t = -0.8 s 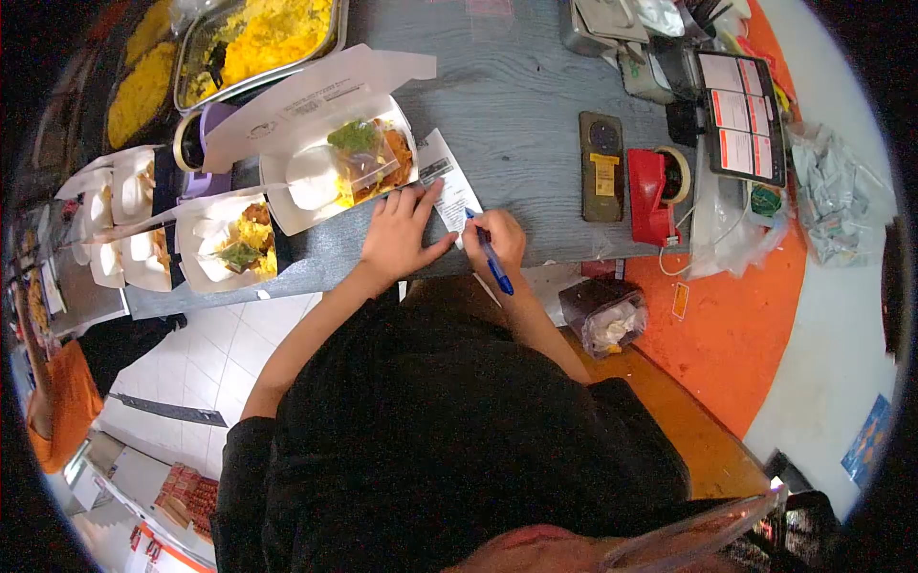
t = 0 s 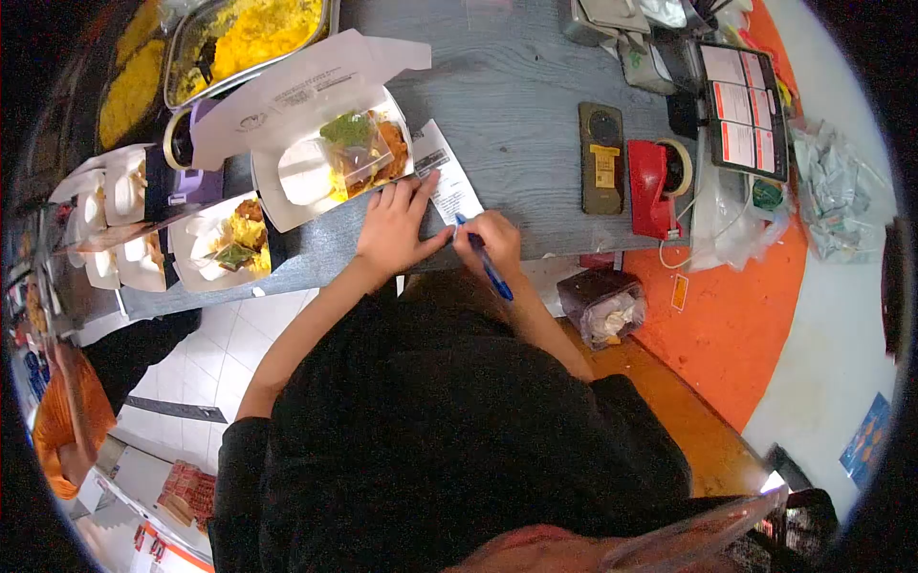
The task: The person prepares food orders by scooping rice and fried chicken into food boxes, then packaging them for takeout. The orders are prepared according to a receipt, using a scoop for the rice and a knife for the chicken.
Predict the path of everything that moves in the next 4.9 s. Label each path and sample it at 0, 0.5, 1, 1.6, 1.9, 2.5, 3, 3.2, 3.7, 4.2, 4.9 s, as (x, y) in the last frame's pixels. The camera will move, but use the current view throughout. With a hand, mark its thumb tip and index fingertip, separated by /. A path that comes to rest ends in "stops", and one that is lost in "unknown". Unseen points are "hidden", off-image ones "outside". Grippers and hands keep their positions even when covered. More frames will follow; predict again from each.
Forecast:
blue ballpoint pen: (486, 261) (519, 245) (501, 260) (450, 166) (475, 152) (526, 124) stops
white paper receipt: (448, 175) (448, 178) (448, 179) (436, 175) (498, 102) (512, 116) stops
orange Mang Katsu food box: (331, 146) (331, 146) (331, 146) (331, 146) (331, 146) (405, 172) (409, 173) (407, 184) (409, 188) (414, 199) (421, 170)
left hand: (443, 230)/(435, 171) (447, 230)/(433, 172) (448, 230)/(436, 171) (437, 231)/(419, 186) (291, 213)/(309, 217) (347, 219)/(278, 181) (323, 174)/(316, 173) (324, 201)/(314, 200) (333, 210)/(320, 160) (384, 268)/(363, 181) (396, 233)/(374, 171)
right hand: (458, 229)/(469, 230) (487, 213)/(502, 226) (471, 225)/(487, 237) (444, 190)/(472, 171) (496, 126)/(523, 100) (513, 201)/(491, 180) (481, 153)/(481, 119) (474, 180)/(479, 136) (473, 194)/(478, 144) (466, 249)/(463, 154) (591, 180)/(640, 161)

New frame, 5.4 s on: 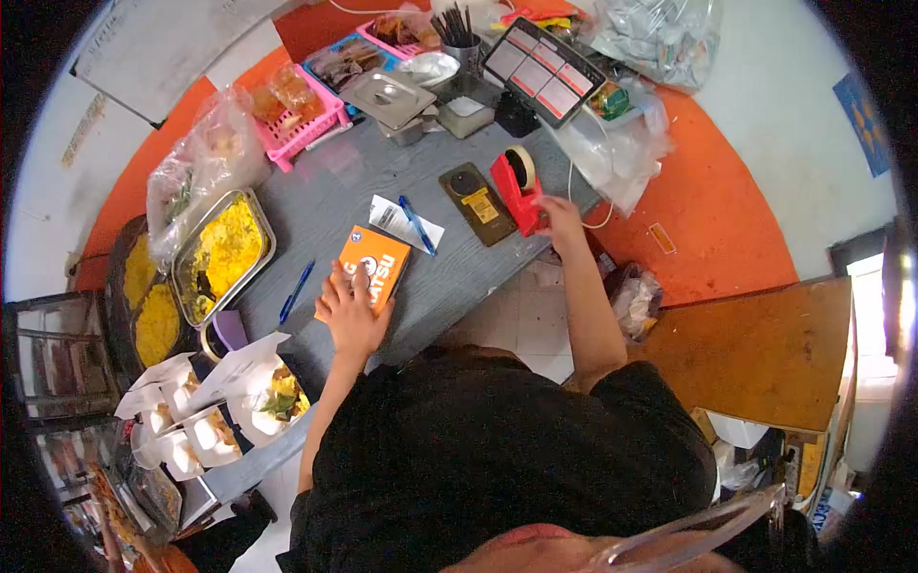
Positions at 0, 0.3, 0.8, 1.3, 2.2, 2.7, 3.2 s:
orange Mang Katsu food box: (370, 271) (363, 273) (345, 276) (314, 248) (309, 244) stops
orange Mang Katsu food box: (268, 395) (268, 395) (268, 395) (268, 395) (321, 368) stops
left hand: (389, 302)/(358, 265) (384, 301)/(356, 268) (373, 312)/(337, 280) (339, 383)/(297, 378) (279, 407)/(261, 390) (268, 421)/(257, 405) (295, 412)/(255, 414)
right hand: (539, 197)/(534, 207) (562, 219)/(560, 219) (384, 290)/(403, 234) (334, 244)/(340, 206) (315, 336)/(299, 323) (325, 333)/(305, 325) (317, 337)/(296, 329)

